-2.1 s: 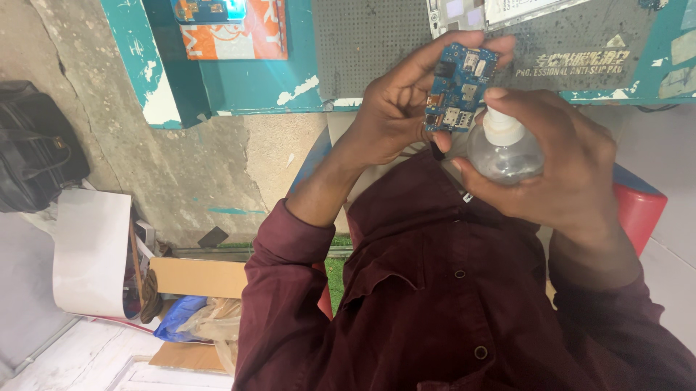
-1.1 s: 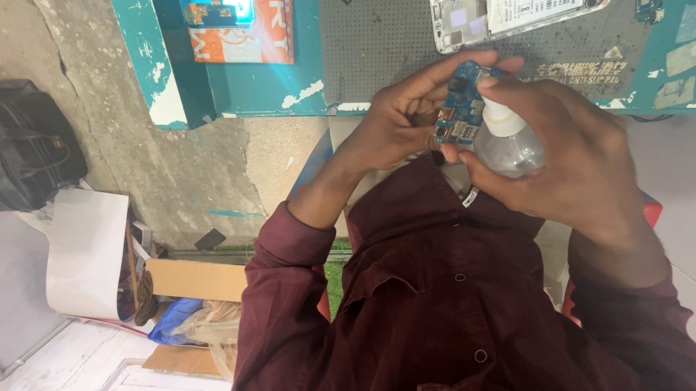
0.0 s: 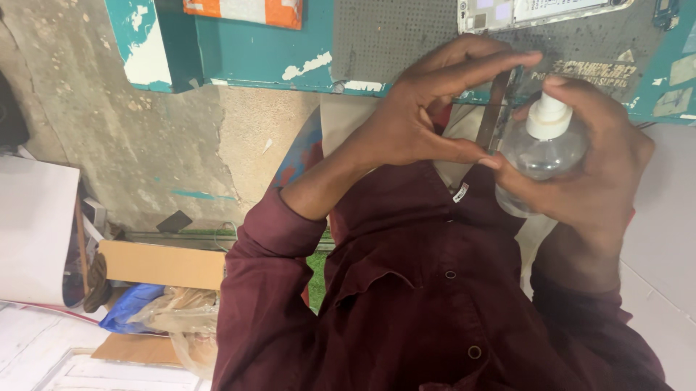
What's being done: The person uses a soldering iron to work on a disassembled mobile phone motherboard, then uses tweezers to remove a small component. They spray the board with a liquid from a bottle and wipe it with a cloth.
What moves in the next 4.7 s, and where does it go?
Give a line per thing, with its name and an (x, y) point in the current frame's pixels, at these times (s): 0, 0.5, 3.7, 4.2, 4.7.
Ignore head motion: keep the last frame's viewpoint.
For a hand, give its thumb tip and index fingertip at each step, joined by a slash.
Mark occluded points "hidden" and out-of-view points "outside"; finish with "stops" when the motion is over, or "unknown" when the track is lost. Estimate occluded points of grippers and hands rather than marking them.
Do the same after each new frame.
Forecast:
blue phone motherboard: (502, 114) (490, 102) (431, 69) (449, 66) (459, 67)
clear spray bottle: (541, 150) (524, 144) hidden hidden hidden
left hand: (489, 171)/(521, 66) (475, 151)/(498, 60) (408, 117)/(448, 14) (424, 119)/(468, 8) (434, 123)/(479, 10)
right hand: (485, 152)/(554, 85) (467, 148)/(537, 80) unknown

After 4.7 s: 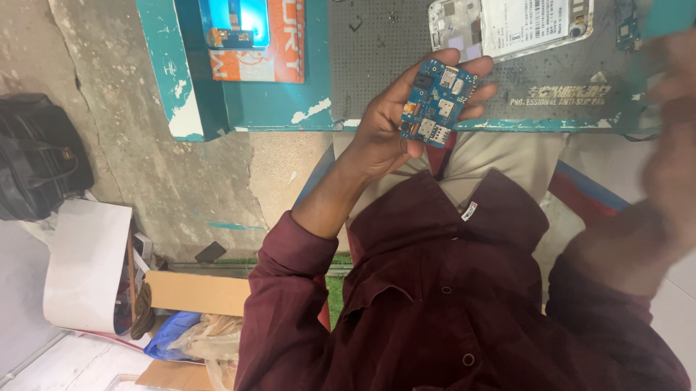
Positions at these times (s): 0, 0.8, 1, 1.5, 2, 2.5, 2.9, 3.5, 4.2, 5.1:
blue phone motherboard: (437, 103) (442, 105) (444, 110) (443, 113) (450, 117) (454, 121) (455, 120) (453, 118) (456, 112) (451, 102)
green and black brush: hidden (563, 63) (553, 62) (528, 66) (534, 61) (534, 80) (545, 50) (578, 59) (561, 84) (544, 104)
left hand: (419, 152)/(450, 56) (425, 154)/(453, 65) (425, 159)/(456, 70) (430, 155)/(461, 68) (432, 160)/(464, 81) (435, 155)/(469, 91) (429, 156)/(470, 95) (429, 158)/(469, 89) (436, 151)/(461, 79) (440, 151)/(461, 66)
right hand: (579, 100)/(594, 70) (487, 97)/(484, 94) (491, 95)/(489, 97) (476, 71)/(471, 79) (475, 74)/(475, 78) (474, 71)/(479, 71) (467, 75)/(480, 70) (520, 68)/(526, 66) (493, 98)/(503, 78) (487, 101)/(502, 93)

